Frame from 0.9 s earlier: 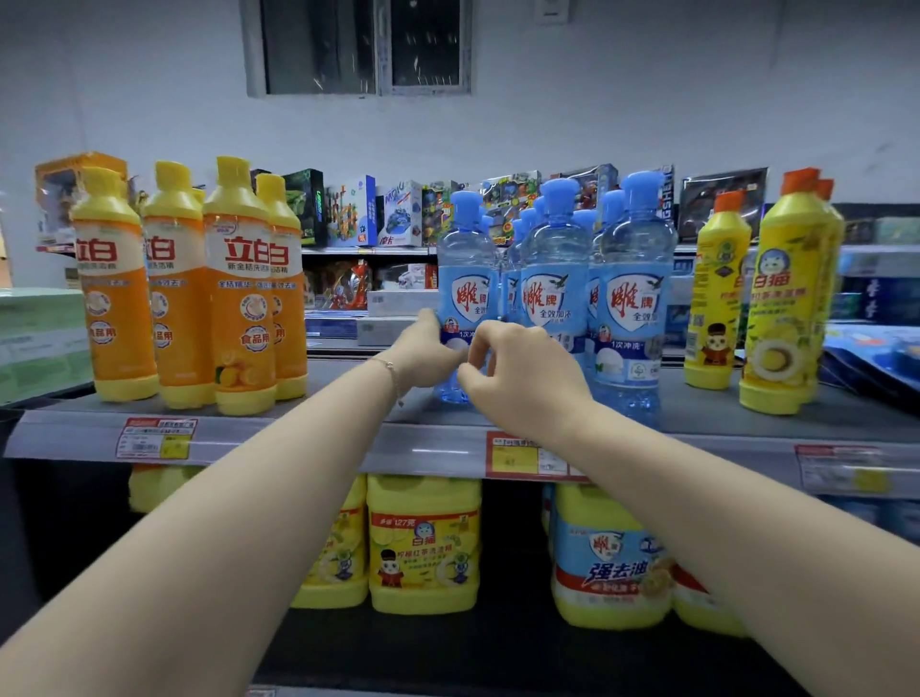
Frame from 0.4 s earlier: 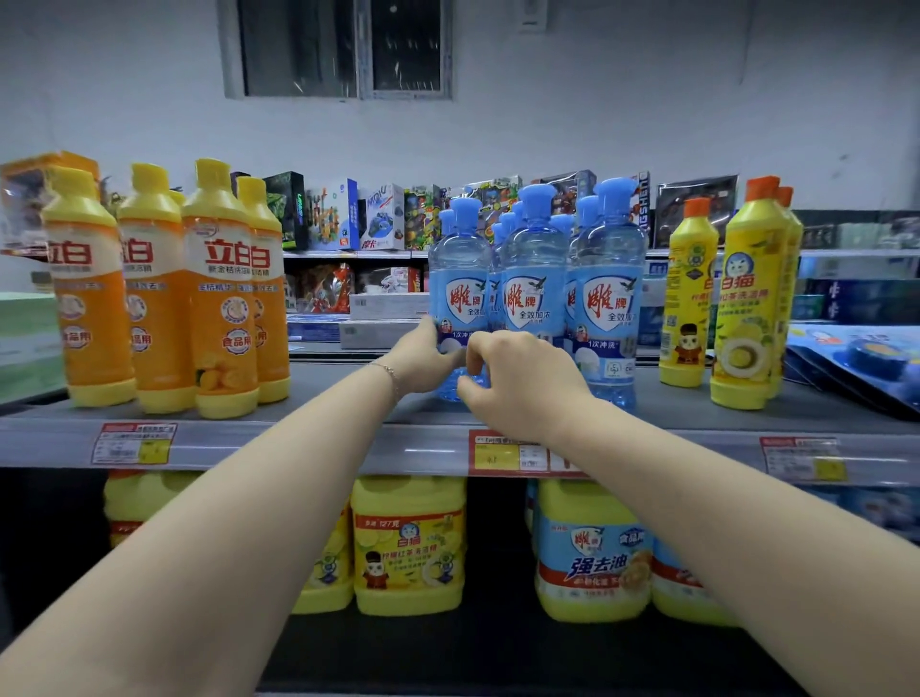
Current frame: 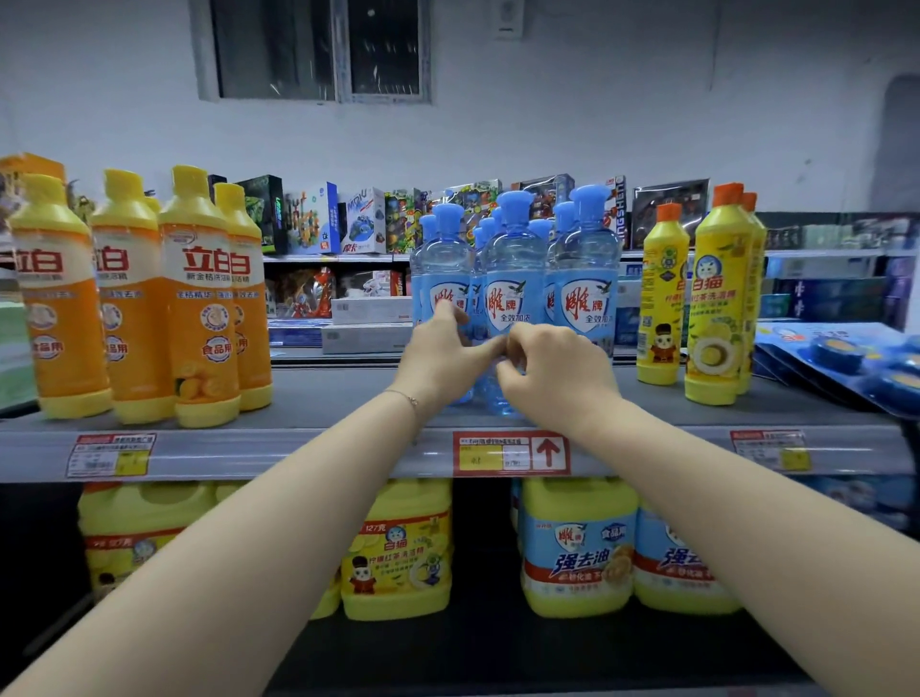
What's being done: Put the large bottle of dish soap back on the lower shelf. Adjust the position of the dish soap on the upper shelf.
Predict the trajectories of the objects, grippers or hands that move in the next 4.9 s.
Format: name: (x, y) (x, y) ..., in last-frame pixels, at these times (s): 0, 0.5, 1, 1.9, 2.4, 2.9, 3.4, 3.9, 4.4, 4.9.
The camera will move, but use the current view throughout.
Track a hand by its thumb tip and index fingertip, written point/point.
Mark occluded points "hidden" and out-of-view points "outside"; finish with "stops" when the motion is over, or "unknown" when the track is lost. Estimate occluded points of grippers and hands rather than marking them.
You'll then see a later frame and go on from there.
clear blue dish soap bottle: (515, 302) (506, 304) (479, 305) (448, 304) stops
clear blue dish soap bottle: (586, 299) (584, 303) (546, 304) (511, 304) stops
orange dish soap bottle with yellow cap: (59, 299) (59, 299) (59, 299) (59, 299) (59, 299) (29, 300) (57, 299) (101, 300) hidden hidden
left hand: (509, 330)/(471, 324) (534, 353)/(499, 332) (507, 352)/(478, 329) (474, 356)/(442, 322) (379, 370)/(371, 355) (107, 383)/(46, 352) (119, 369)/(61, 333) (113, 335)/(102, 336) (124, 343)/(141, 357) (135, 299)/(166, 340)
right hand: (504, 350)/(515, 357) (557, 352)/(602, 342) (521, 351)/(558, 343) (492, 350)/(527, 329) (380, 367)/(382, 337) (178, 371)/(251, 325) (178, 374)/(240, 368) (173, 380)/(238, 370) stops

